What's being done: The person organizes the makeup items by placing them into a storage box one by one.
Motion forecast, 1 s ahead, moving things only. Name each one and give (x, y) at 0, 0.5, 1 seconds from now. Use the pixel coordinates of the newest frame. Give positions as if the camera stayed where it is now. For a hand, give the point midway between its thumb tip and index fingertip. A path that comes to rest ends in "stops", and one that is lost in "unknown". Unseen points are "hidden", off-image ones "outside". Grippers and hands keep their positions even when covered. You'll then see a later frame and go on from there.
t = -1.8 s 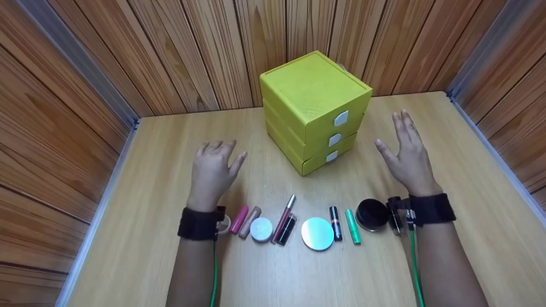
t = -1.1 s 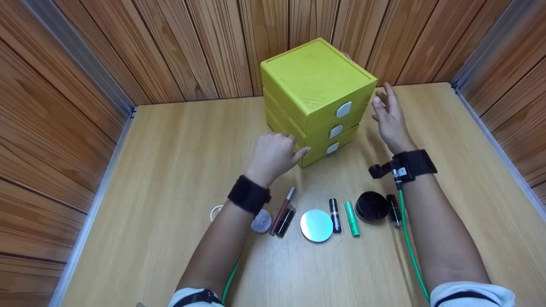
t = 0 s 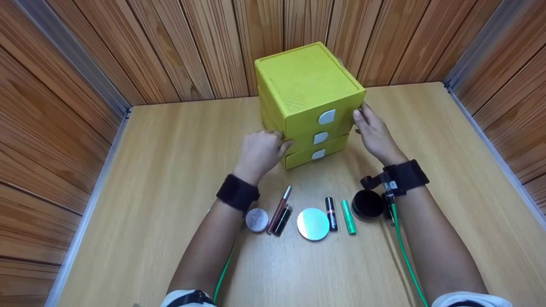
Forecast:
yellow three-drawer storage box: (308, 104) (303, 107) (296, 105)
yellow drawer with white handle: (326, 117) (310, 124) (297, 121)
left hand: (289, 146) (272, 146) (263, 140)
right hand: (361, 104) (350, 118) (337, 117)

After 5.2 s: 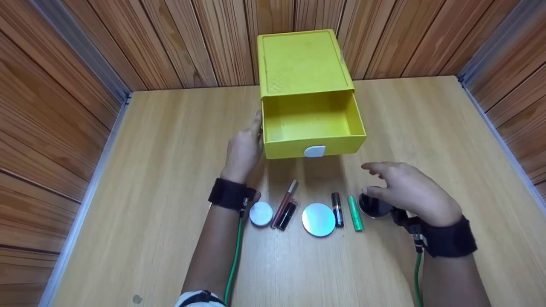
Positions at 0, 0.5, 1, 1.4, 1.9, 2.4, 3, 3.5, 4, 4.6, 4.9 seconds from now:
round jar with black lid: (375, 202) (374, 201) (374, 201) (373, 200) (374, 200) (375, 194) (375, 179) (377, 171) (371, 156) (343, 132) (330, 119)
right hand: (366, 176) (372, 192) (371, 198) (369, 201) (374, 205) (372, 193) (372, 175) (373, 167) (367, 152) (340, 127) (327, 116)

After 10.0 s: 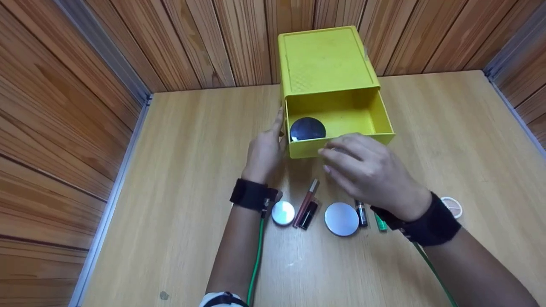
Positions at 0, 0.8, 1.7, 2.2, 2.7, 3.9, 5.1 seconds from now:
large round silver compact: (341, 219) (341, 219) (341, 218) (341, 219) (342, 219) (345, 211) (357, 179)
right hand: (326, 160) (335, 207) (333, 220) (336, 224) (337, 222) (341, 215) (351, 183)

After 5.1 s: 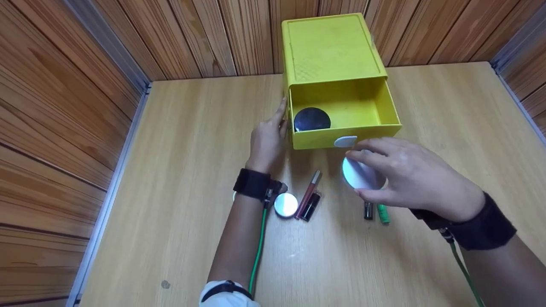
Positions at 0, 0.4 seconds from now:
large round silver compact: (363, 171) (369, 157)
right hand: (356, 174) (361, 159)

